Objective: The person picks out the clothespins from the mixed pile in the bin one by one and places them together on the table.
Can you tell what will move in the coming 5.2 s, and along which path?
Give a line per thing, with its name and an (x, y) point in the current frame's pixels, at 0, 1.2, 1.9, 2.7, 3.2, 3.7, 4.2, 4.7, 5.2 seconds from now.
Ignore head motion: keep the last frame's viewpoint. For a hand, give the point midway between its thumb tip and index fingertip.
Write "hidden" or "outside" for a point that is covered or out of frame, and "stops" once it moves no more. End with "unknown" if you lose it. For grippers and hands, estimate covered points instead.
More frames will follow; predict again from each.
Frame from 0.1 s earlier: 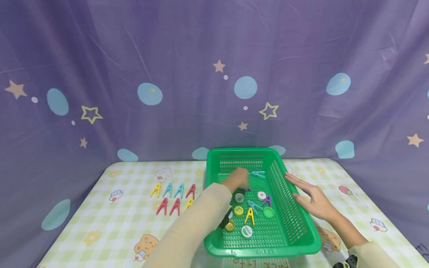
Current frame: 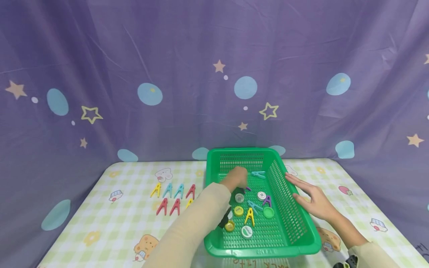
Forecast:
purple clothespin: (247, 189) hidden (249, 192) (235, 195) (213, 196) (180, 194) (158, 197) (151, 204) (150, 203)
left hand: (239, 185) (244, 187) (247, 189) (234, 194) (212, 194) (179, 191) (156, 195) (147, 199) (144, 199)

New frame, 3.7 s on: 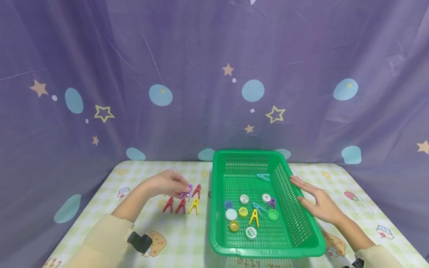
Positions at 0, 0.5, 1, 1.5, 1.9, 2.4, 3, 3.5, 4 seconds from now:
purple clothespin: (186, 192) (165, 194) (157, 201) stops
left hand: (185, 190) (163, 193) (153, 196) (151, 197) (150, 197) (159, 187) (206, 170) (242, 185) (251, 201)

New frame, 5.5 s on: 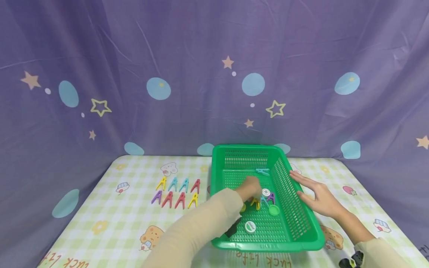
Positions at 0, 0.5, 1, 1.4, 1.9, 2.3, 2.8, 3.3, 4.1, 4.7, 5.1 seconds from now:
yellow clothespin: hidden (258, 202) (253, 192) (231, 189) (207, 194) (198, 197) (192, 204) (190, 214) stops

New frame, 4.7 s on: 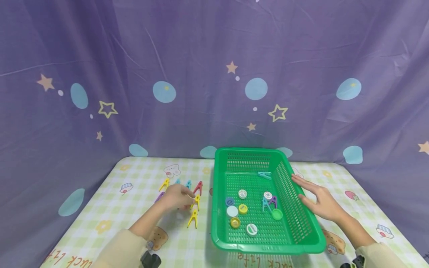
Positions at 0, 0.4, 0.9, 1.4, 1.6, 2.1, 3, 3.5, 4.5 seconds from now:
light blue clothespin: (266, 205) (266, 205) (266, 205) (266, 205) (266, 205) (266, 205) (265, 206) (266, 208) (255, 180)
left hand: (190, 201) (200, 186) (213, 179) (231, 171) (240, 173) (255, 185) (261, 204) (262, 203) (251, 179)

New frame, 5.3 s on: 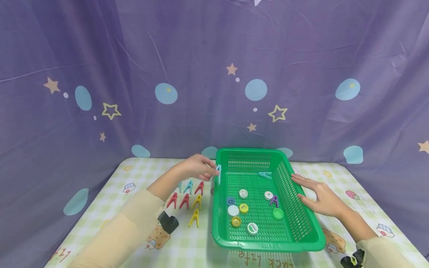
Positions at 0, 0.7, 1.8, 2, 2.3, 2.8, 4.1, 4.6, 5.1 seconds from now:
light blue clothespin: (218, 173) (191, 188) (181, 216) stops
left hand: (213, 172) (187, 189) (176, 214) (176, 214) (175, 215) (174, 208) (215, 169) (240, 164) (266, 169)

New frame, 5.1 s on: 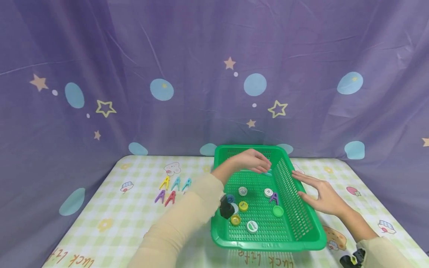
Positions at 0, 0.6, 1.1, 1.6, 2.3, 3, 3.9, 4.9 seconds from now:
purple clothespin: (274, 198) (276, 200) (268, 195) hidden hidden (261, 204) (227, 193) (186, 198)
left hand: (265, 167) (277, 194) (266, 192) unknown

